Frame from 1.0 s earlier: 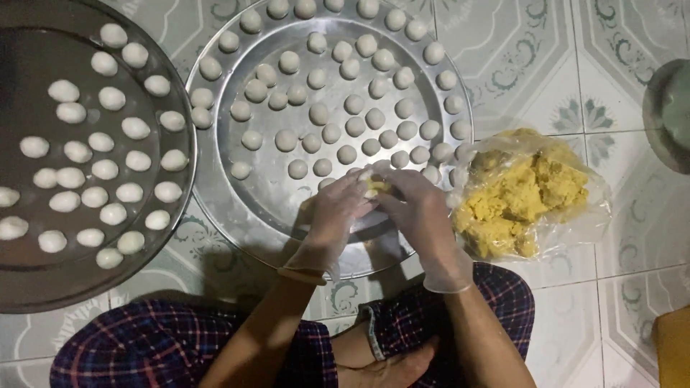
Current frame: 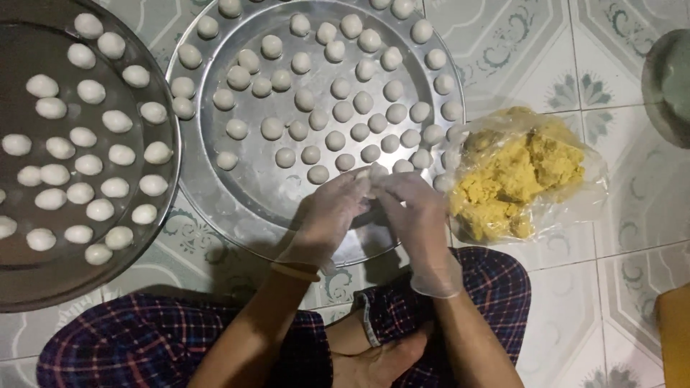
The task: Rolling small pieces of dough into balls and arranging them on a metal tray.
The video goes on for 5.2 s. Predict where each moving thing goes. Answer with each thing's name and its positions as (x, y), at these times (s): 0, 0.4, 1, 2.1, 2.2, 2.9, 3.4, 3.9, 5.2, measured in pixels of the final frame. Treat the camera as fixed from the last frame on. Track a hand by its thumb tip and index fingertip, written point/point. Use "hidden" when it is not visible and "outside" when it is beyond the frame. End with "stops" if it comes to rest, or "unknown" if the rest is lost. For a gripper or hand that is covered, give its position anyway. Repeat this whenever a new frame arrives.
white dough ball with yellow filling: (372, 181) (377, 185) hidden (343, 203) (346, 203) (368, 204) (387, 205) (377, 208) (362, 209)
left hand: (387, 192)/(371, 173) (368, 183)/(377, 177) (359, 170)/(377, 174) (332, 180)/(351, 178) (340, 191)/(353, 184) (346, 200)/(333, 177) (319, 175)/(340, 168) (382, 216)/(378, 195) (367, 212)/(365, 199)
right hand: (374, 194)/(373, 182) (367, 192)/(375, 177) (351, 199)/(358, 188) (342, 205)/(341, 196) (344, 204)/(344, 196) (342, 212)/(342, 175) (383, 177)/(385, 213) (383, 184)/(365, 160) (363, 217)/(367, 203)

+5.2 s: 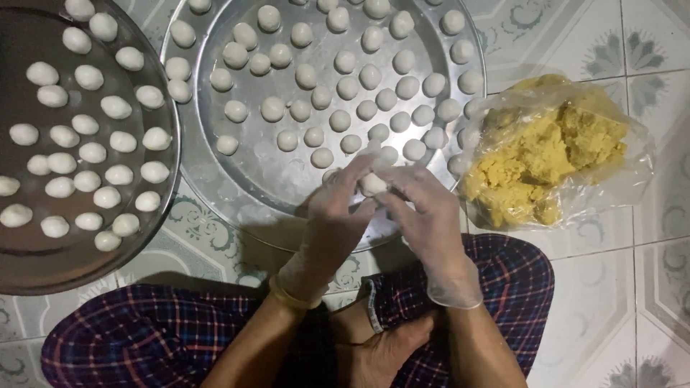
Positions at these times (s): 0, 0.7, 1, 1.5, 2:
white dough ball with yellow filling: (373, 184) (369, 188) (365, 187) (356, 178) (357, 176)
left hand: (379, 188)/(376, 174) (364, 199)/(375, 144) (357, 194)/(378, 150) (353, 193)/(352, 130) (360, 191)/(354, 134)
right hand: (373, 194)/(377, 178) (378, 198)/(372, 174) (372, 195)/(373, 182) (381, 164)/(381, 155) (368, 173)/(366, 169)

